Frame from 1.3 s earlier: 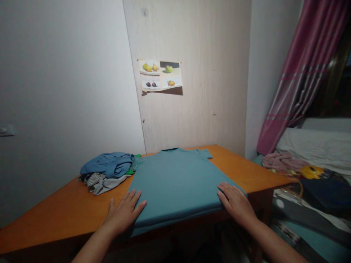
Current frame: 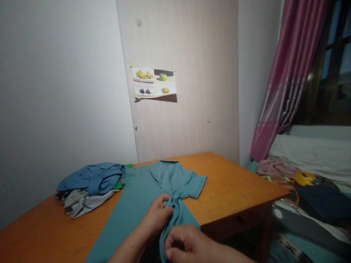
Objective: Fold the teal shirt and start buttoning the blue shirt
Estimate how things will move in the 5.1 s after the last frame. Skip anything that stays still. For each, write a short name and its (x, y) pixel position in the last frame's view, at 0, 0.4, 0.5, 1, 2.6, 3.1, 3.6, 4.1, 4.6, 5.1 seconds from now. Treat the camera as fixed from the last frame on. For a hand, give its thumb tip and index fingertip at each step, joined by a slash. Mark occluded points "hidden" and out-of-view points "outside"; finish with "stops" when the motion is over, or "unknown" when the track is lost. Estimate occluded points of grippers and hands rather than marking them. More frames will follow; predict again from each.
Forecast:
teal polo shirt: (151, 197) (151, 200) (151, 201) (138, 201) (144, 187) (202, 182) (174, 189) (158, 163) stops
right hand: (173, 252)/(171, 253) (195, 190)/(194, 190) (191, 192)/(191, 189) (156, 260)/outside (206, 128)/(207, 131) (282, 115)/(280, 117) (202, 133)/(202, 128) (194, 183)/(191, 181) (169, 178)/(170, 170) (168, 173)/(168, 174)

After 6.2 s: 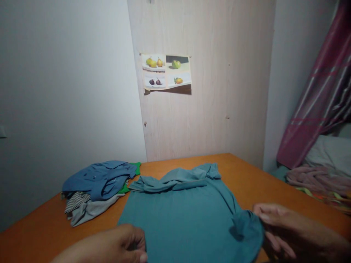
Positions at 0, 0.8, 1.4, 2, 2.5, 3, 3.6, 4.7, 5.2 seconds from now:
teal polo shirt: (184, 216) (183, 207) (186, 202) (184, 203) (183, 203) (184, 205) (194, 202) (184, 196) (181, 196)
left hand: (146, 250)/(140, 254) (155, 184)/(156, 188) (160, 176)/(157, 172) (162, 185)/(157, 178) (136, 170)/(135, 169) (149, 174)/(148, 175) (168, 183)/(163, 180) (145, 176)/(140, 179) (140, 173)/(140, 170)
right hand: (254, 211)/(254, 222) (204, 182)/(204, 181) (210, 164)/(210, 164) (216, 172)/(218, 173) (214, 163)/(215, 161) (207, 177)/(208, 173) (212, 175)/(215, 173) (174, 169)/(178, 164) unknown

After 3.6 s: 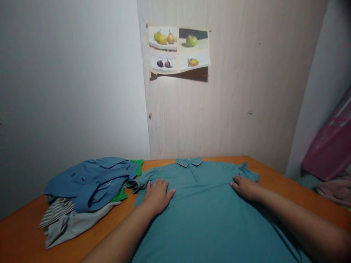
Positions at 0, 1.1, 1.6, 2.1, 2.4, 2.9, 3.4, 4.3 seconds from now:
teal polo shirt: (206, 216) (194, 207) (190, 207) (190, 207) stops
left hand: (174, 190)/(169, 185) (146, 179)/(141, 182) (141, 174)/(141, 170) (137, 177)/(141, 174) (138, 176)/(140, 176) (134, 166)/(137, 166) (150, 165)/(150, 164) (170, 171)/(163, 170)
right hand: (230, 183)/(232, 180) (181, 171)/(186, 165) unknown

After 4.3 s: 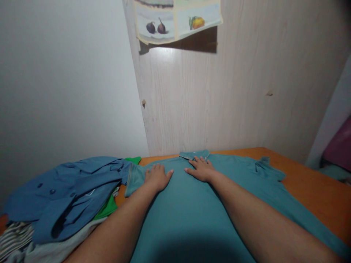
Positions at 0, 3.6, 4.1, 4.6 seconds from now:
teal polo shirt: (195, 210) (201, 199) (203, 202) (212, 209)
left hand: (172, 170)/(164, 169) (180, 167)/(171, 162) (180, 167)/(171, 163) (180, 165)/(174, 165)
right hand: (185, 168)/(189, 161) (231, 147)/(231, 149) (230, 146)/(229, 148) (256, 152)/(258, 158)

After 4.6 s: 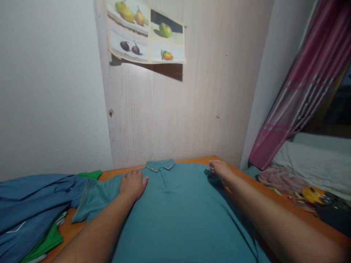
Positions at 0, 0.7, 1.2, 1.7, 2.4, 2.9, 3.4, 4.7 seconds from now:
teal polo shirt: (175, 216) (172, 255) (172, 255) (170, 257) (177, 253) (175, 260) (176, 244) (176, 244)
left hand: (148, 177)/(141, 177) (131, 253)/(126, 235) outside unknown
right hand: (208, 161)/(209, 166) (230, 225)/(221, 215) outside outside outside outside unknown

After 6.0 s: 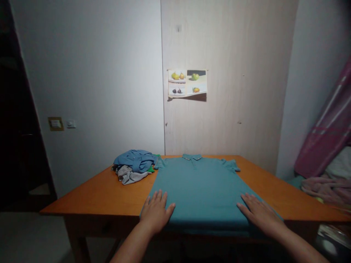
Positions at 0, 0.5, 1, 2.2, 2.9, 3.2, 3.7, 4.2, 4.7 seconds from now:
left hand: (174, 204)/(166, 194) (182, 191)/(178, 187) (184, 176)/(180, 178) (186, 177)/(181, 173) stops
right hand: (240, 207)/(243, 198) (225, 188)/(229, 181) (224, 190)/(229, 184) (193, 170)/(197, 165) (199, 169)/(198, 170) (199, 169)/(198, 171) (200, 169)/(198, 171) (199, 170)/(197, 173) (197, 172)/(195, 168)

